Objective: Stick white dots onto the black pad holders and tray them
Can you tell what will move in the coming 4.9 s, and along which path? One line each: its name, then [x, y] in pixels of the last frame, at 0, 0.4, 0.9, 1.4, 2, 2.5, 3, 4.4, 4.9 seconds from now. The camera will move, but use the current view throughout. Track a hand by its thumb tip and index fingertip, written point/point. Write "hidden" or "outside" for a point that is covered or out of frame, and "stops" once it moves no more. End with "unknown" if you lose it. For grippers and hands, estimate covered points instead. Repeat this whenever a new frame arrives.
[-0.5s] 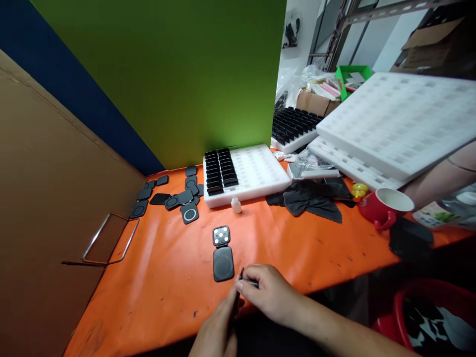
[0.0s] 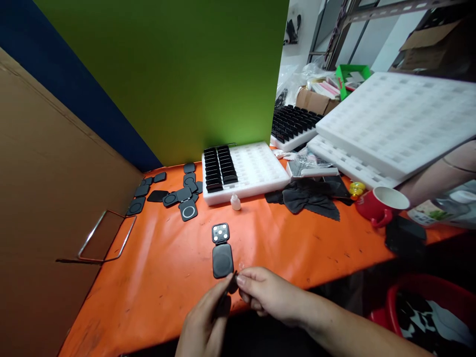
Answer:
black hinged pad holder: [231, 290] [233, 308] [215, 291] [223, 307] [198, 261] [203, 258] [198, 256] stops
black hinged pad holder: [188, 207] [188, 207] [188, 207] [188, 207] [188, 207] [188, 207] [185, 201] [234, 284] [250, 284]
slim metal hand tool: [242, 283] [253, 302] [240, 308] [251, 321] [261, 292] [261, 284] [286, 285] hidden [257, 287]
left hand: [228, 303]/[234, 282] [231, 316]/[242, 291] [220, 289]/[221, 285] [229, 323]/[237, 299] [200, 236]/[195, 226] [198, 242]/[205, 225] [189, 199]/[182, 195] [235, 314]/[237, 272] [243, 331]/[248, 277]
right hand: [237, 277]/[242, 296] [241, 285]/[244, 301] [233, 296]/[229, 310] [239, 292]/[236, 309] [254, 263]/[251, 279] [253, 262]/[250, 277] [278, 261]/[272, 274] [239, 279]/[240, 289] [249, 295]/[254, 294]

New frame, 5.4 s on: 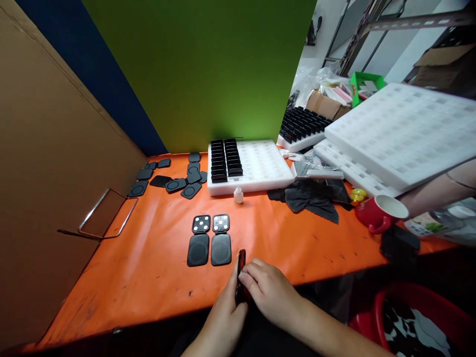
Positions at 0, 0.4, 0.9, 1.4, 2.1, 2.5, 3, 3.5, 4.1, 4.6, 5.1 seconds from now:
black hinged pad holder: [240, 273] [240, 273] [240, 281] [232, 274] [243, 298] [233, 284] [236, 280] [238, 280] [243, 287] [249, 243] [241, 236]
slim metal hand tool: [251, 278] [247, 280] hidden hidden [256, 302] [250, 298] [246, 280] [254, 287] [263, 295] [290, 248] [283, 244]
left hand: [244, 304]/[241, 258] [240, 302]/[244, 264] [234, 315]/[240, 268] [237, 281]/[238, 259] [231, 307]/[249, 280] [234, 284]/[240, 280] [228, 297]/[239, 273] [232, 292]/[241, 271] [240, 305]/[251, 283] [246, 223]/[240, 208] [249, 261]/[256, 241]
right hand: [244, 274]/[244, 284] [238, 282]/[243, 288] [244, 263]/[246, 278] [242, 265]/[238, 281] [246, 278]/[245, 305] [241, 280]/[243, 305] [242, 269]/[246, 290] [248, 265]/[244, 283] [253, 276]/[250, 288] [289, 235]/[284, 247] [282, 235]/[279, 246]

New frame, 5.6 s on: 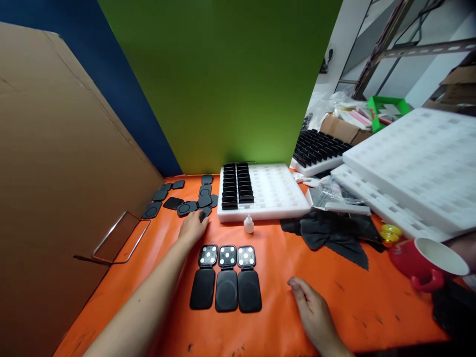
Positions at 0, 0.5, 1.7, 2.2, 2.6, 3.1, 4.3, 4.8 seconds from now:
black hinged pad holder: [202, 213] [196, 229] [251, 309] [256, 316] [256, 331] [257, 350] [235, 330] outside
slim metal hand tool: [300, 286] [300, 279] [262, 327] [262, 329] [269, 333] [278, 338] outside outside
left hand: [209, 216]/[205, 210] [198, 226]/[201, 227] [254, 343]/[255, 304] [263, 340]/[259, 298] outside/[254, 301] outside/[260, 318] [241, 325]/[241, 312] outside
right hand: [293, 287]/[286, 286] [300, 283]/[294, 277] [251, 330]/[254, 329] [254, 340]/[258, 340] [269, 310]/[264, 326] [262, 333]/[264, 349] [264, 342]/outside [282, 346]/outside

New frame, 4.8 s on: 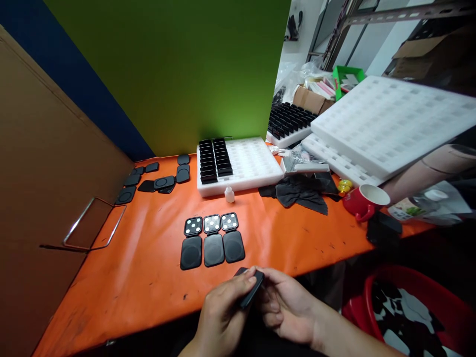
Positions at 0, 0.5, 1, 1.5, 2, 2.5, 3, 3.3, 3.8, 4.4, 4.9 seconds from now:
black hinged pad holder: [249, 285] [255, 235] stops
black hinged pad holder: [164, 182] [164, 182] [164, 182] [164, 182] [177, 184] [192, 210] [203, 229] [209, 239] [214, 248] [218, 235] [218, 235]
black hinged holder with open holes: hidden hidden hidden hidden hidden hidden [96, 329] [96, 329] [96, 329] [121, 310] [205, 302]
slim metal hand tool: [266, 295] [285, 240] [274, 230] [266, 221] [262, 220] [267, 217] [268, 220] [267, 221] [266, 220] [267, 221] [256, 242]
left hand: [247, 303]/[258, 287] [250, 220]/[244, 204] [208, 250]/[204, 232] [194, 232]/[187, 216] [174, 181]/[172, 178] [197, 214]/[199, 211] unknown
right hand: [258, 274]/[258, 283] [281, 236]/[281, 243] [256, 228]/[254, 220] [260, 220]/[259, 216] [256, 219]/[255, 218] [265, 216]/[262, 215] [264, 219]/[262, 218] [262, 219]/[260, 219] [262, 219]/[260, 218] [261, 220]/[259, 219] [247, 240]/[246, 244]

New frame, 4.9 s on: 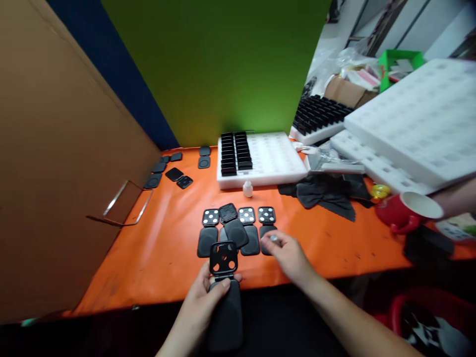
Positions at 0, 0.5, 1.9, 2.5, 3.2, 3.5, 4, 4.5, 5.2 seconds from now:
black hinged holder with open holes: [225, 289] [261, 275] [261, 272] [259, 273] [259, 274] [254, 278] [249, 271] [244, 266] [234, 263]
slim metal hand tool: [274, 239] [276, 248] [277, 244] [283, 248] [290, 259] [294, 273] [286, 272] [282, 268] [277, 269]
left hand: [229, 279]/[226, 260] [262, 286]/[253, 257] [256, 272]/[261, 265] [261, 280]/[256, 263] [258, 284]/[259, 270] [245, 286]/[255, 273] [240, 281]/[249, 266] [238, 277]/[244, 261] [205, 258]/[215, 238]
right hand: [266, 236]/[264, 240] [265, 247]/[272, 262] [269, 241]/[261, 248] [270, 245]/[264, 250] [274, 258]/[265, 257] [275, 274]/[264, 268] [266, 277]/[260, 266] [265, 273]/[258, 265] [261, 272]/[266, 285]

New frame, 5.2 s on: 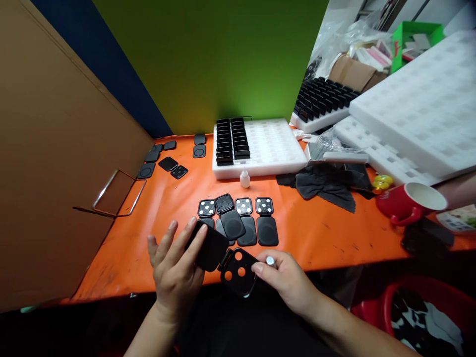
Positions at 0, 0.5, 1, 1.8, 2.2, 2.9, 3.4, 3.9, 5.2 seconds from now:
black hinged holder with open holes: [222, 259] [223, 259] [234, 263] [250, 269] [244, 267] [205, 253] [144, 256] [122, 251] [125, 255]
slim metal hand tool: [271, 261] [271, 259] [280, 230] [279, 234] [269, 238] [294, 215] [286, 218] stops
left hand: [196, 250]/[206, 230] [193, 255]/[207, 232] [233, 282]/[233, 284] [254, 291]/[252, 294] [252, 272]/[248, 258] [212, 245]/[218, 238] [159, 248]/[155, 240] [129, 248]/[116, 243] [236, 211]/[217, 193]
right hand: [254, 265]/[259, 277] [254, 262]/[262, 275] [269, 229]/[262, 240] [264, 233]/[259, 236] [255, 234]/[254, 240] [290, 214]/[285, 214] [283, 220]/[279, 214] stops

